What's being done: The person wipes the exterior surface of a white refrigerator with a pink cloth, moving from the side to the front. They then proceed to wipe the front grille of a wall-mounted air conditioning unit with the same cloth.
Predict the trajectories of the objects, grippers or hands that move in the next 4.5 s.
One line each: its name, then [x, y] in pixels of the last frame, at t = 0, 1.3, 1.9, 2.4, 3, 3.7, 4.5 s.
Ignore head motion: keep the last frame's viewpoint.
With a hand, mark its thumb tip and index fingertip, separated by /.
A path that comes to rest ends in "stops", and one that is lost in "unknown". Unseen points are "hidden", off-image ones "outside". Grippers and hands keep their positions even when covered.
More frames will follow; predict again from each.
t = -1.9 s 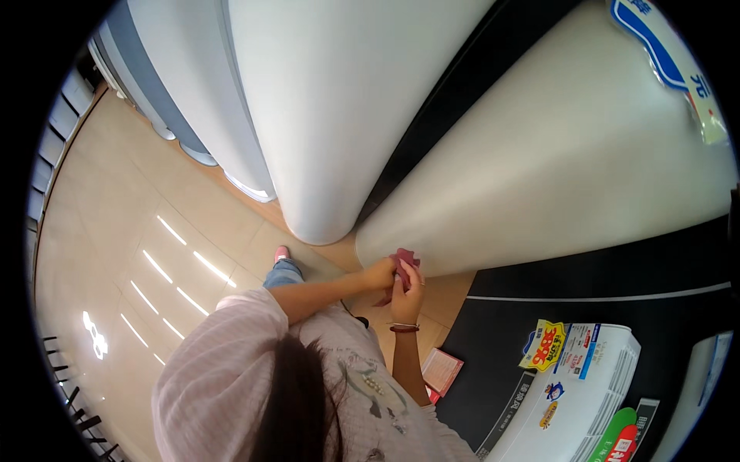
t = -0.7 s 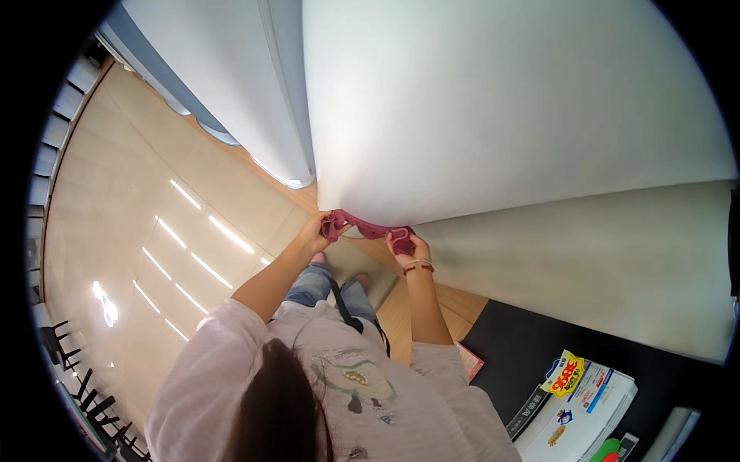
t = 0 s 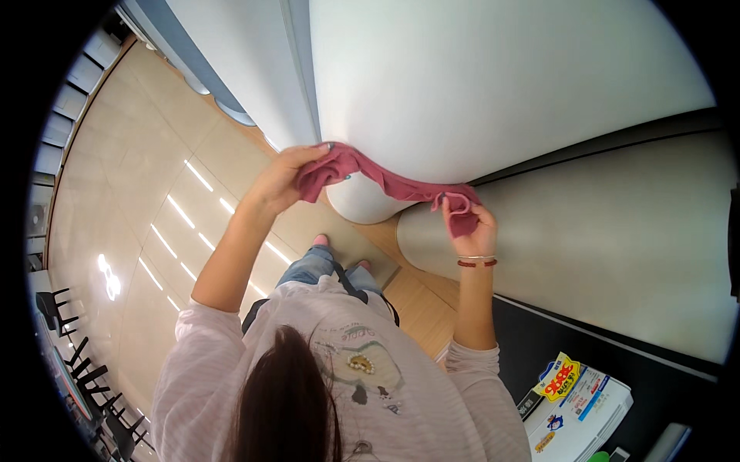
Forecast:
pink cloth: [393, 185] [382, 195] [437, 117] [409, 171] [432, 170] [546, 8] [389, 176]
left hand: [325, 144]/[341, 153] [325, 149]/[330, 155] [301, 37]/[315, 56] [318, 117]/[326, 123] [332, 130]/[345, 138] outside [316, 124]/[321, 128]
right hand: [472, 204]/[466, 188] [462, 209]/[462, 201] [575, 183]/[574, 168] [510, 194]/[506, 190] [567, 180]/[568, 179] [687, 192]/[690, 181] [491, 192]/[492, 193]

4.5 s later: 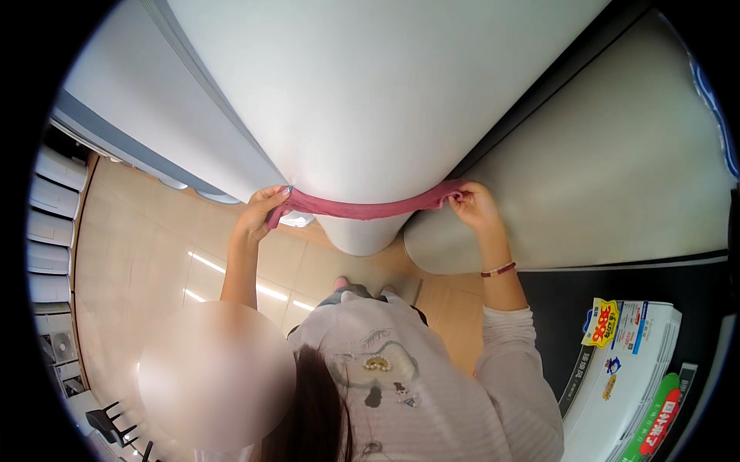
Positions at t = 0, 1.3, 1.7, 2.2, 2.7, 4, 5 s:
pink cloth: [365, 210] [364, 247] [367, 275] [378, 269] [364, 244] [356, 251] [382, 241]
left hand: [287, 191]/[293, 192] [313, 246]/[315, 246] [318, 276]/[321, 277] [342, 266]/[344, 273] [360, 248]/[362, 250] [348, 259]/[349, 265] [350, 247]/[357, 249]
right hand: [461, 185]/[462, 185] [415, 251]/[411, 249] [411, 270]/[407, 268] [397, 254]/[390, 255] [365, 243]/[361, 244] [364, 241]/[359, 239] [408, 242]/[404, 238]

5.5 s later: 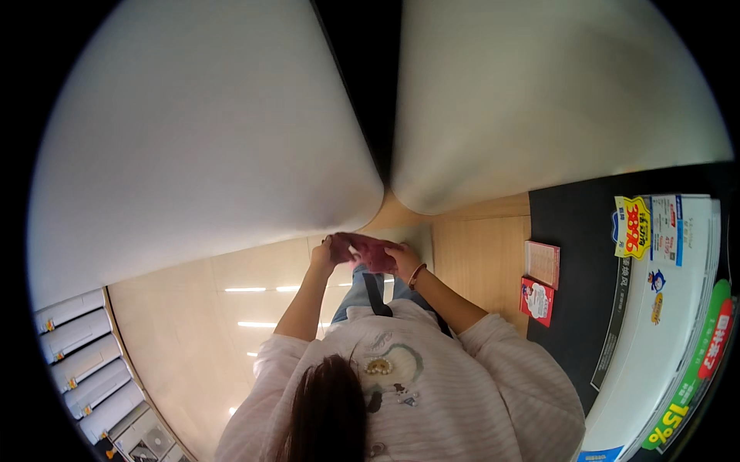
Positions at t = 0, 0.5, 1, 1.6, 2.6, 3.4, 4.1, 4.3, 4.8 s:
pink cloth: [365, 249] [373, 259] [380, 263] [463, 262] [554, 244] [546, 235] [536, 218] [506, 257] [485, 225]
left hand: [330, 234]/[339, 233] [300, 248]/[315, 259] [311, 240]/[321, 240] [351, 201]/[378, 193] [390, 198]/[402, 171] [373, 182]/[372, 192] [411, 202]/[429, 182] [452, 237]/[455, 201] [410, 185]/[436, 170]
right hand: [385, 246]/[381, 245] [420, 256]/[412, 256] [449, 289]/[439, 282] [565, 289]/[548, 287] [633, 222]/[620, 218] [646, 231]/[632, 231] [623, 222]/[610, 211] [583, 222]/[565, 211] [555, 221]/[529, 212]

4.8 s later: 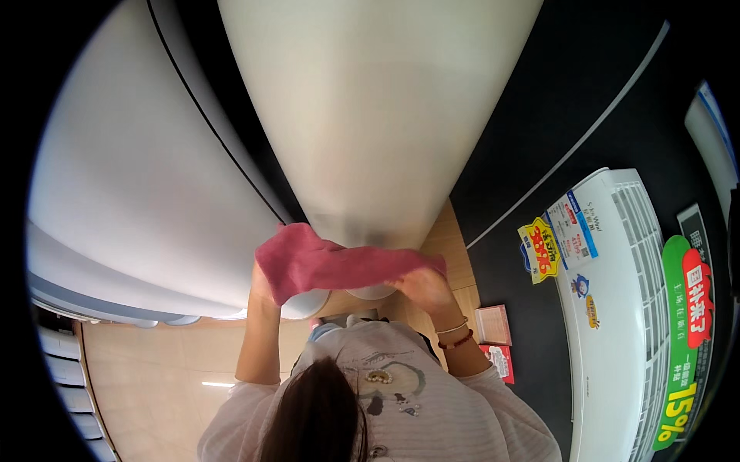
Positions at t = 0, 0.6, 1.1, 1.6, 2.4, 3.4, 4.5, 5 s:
pink cloth: [341, 266] [325, 248] [328, 254] [372, 225] [376, 179] [372, 212] [433, 95] [396, 86]
left hand: [279, 239]/[299, 229] [289, 210]/[316, 201] [323, 248]/[293, 208] [268, 209]/[288, 187] [279, 178]/[286, 158] [370, 224]/[373, 202] [428, 127]/[443, 70] [398, 102]/[369, 52]
right hand: [413, 256]/[389, 254] [353, 300]/[339, 304] [385, 258]/[381, 251] [453, 214]/[438, 199] [435, 172]/[454, 154] [371, 231]/[368, 208] [414, 137]/[444, 89] [415, 105]/[478, 63]

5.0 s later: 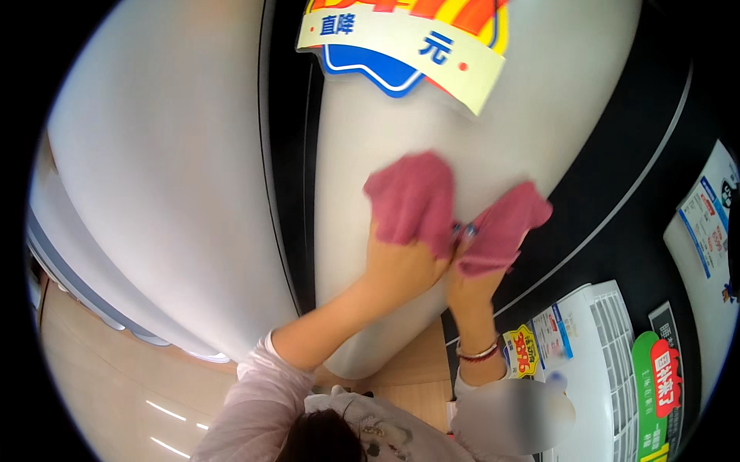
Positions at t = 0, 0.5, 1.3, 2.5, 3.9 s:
pink cloth: [449, 219] [393, 264] [383, 219] [375, 212] [374, 217]
left hand: [449, 234]/[441, 191] [392, 276]/[392, 248] [373, 253]/[372, 214] [379, 243]/[377, 205] [383, 256]/[378, 212]
right hand: [455, 234]/[510, 211] [386, 284]/[407, 261] [355, 245]/[368, 220] [362, 250]/[366, 218] [363, 252]/[366, 222]

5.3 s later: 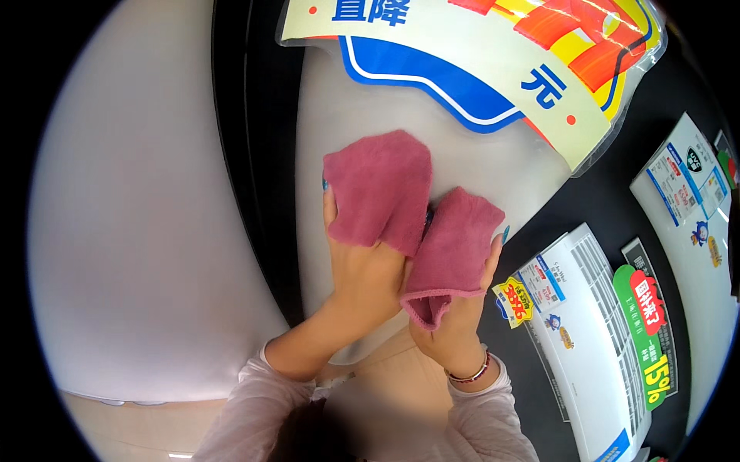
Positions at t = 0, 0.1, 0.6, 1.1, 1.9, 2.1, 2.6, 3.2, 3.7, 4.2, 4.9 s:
pink cloth: [416, 222] [410, 242] [404, 255] [411, 264] [397, 233] [390, 248] [394, 225] [325, 249] [309, 176] [383, 268] [441, 291]
left hand: [428, 247]/[420, 194] [420, 258]/[413, 209] [416, 286]/[406, 243] [406, 273]/[404, 236] [391, 238]/[388, 197] [398, 267]/[394, 228] [407, 263]/[401, 228] [356, 276]/[347, 255] [355, 217]/[346, 198] [362, 261]/[356, 248] [426, 315]/[440, 292]
right hand: [407, 291]/[411, 253] [397, 294]/[409, 260] [384, 305]/[406, 257] [408, 294]/[427, 259] [378, 285]/[395, 248] [375, 297]/[389, 265] [383, 277]/[392, 243] [309, 287]/[330, 248] [312, 226]/[322, 186] [380, 303]/[397, 279] [460, 284]/[463, 279]

